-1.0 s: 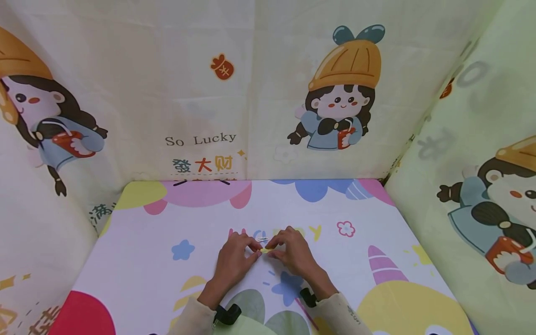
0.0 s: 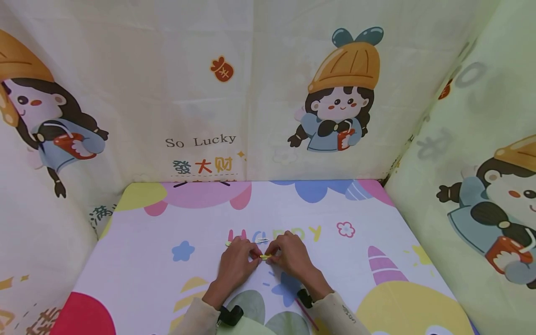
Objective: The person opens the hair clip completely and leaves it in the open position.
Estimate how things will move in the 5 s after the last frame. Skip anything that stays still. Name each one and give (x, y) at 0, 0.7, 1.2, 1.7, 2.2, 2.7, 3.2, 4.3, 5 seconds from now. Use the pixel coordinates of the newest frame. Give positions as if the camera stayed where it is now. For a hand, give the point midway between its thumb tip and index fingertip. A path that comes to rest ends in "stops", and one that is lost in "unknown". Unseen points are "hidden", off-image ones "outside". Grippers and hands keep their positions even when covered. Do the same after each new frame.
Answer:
left hand: (260, 261) (259, 261) (256, 258) (244, 251) (224, 250) (222, 261) (222, 267) (227, 261) (228, 261)
right hand: (266, 260) (266, 261) (265, 259) (259, 253) (248, 255) (235, 262) (232, 267) (237, 259) (236, 260)

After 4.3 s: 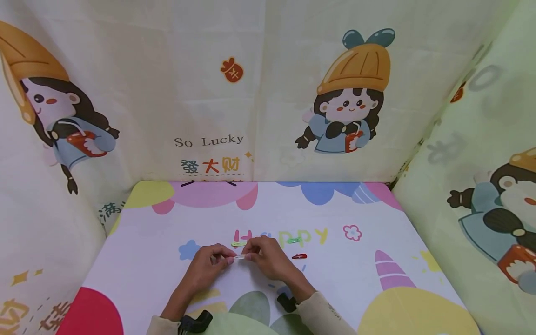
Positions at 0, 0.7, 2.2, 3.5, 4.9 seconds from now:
left hand: (233, 261) (234, 261) (236, 260) (236, 267) (231, 249)
right hand: (243, 260) (242, 260) (242, 260) (242, 268) (246, 247)

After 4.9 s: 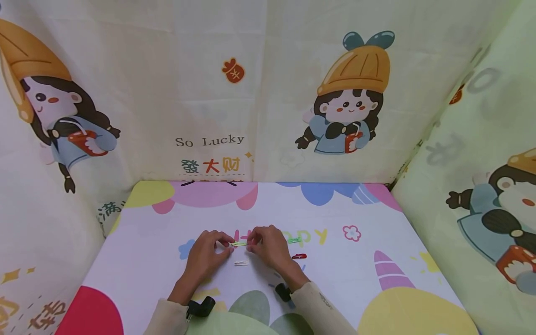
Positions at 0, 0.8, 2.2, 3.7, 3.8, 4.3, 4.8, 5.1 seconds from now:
pale green hair clip: (240, 244) (240, 243) (240, 242) (240, 237) (240, 237) (241, 231) stops
left hand: (231, 248) (233, 243) (235, 244) (235, 239) (235, 238) (236, 233) stops
right hand: (246, 247) (243, 244) (243, 245) (244, 242) (244, 241) (244, 235) (246, 231) (247, 230)

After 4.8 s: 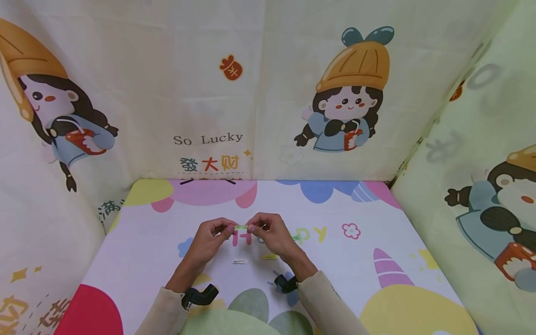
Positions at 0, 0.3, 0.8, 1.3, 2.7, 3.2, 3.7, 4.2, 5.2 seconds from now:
pale green hair clip: (240, 227) (240, 226) (241, 225) (240, 228) (239, 232) (238, 234) (239, 236) (239, 239) (239, 241)
left hand: (235, 230) (234, 228) (233, 228) (232, 229) (234, 235) (233, 237) (233, 239) (234, 242) (234, 244)
right hand: (245, 230) (245, 229) (245, 228) (245, 229) (243, 233) (242, 236) (242, 239) (243, 241) (243, 243)

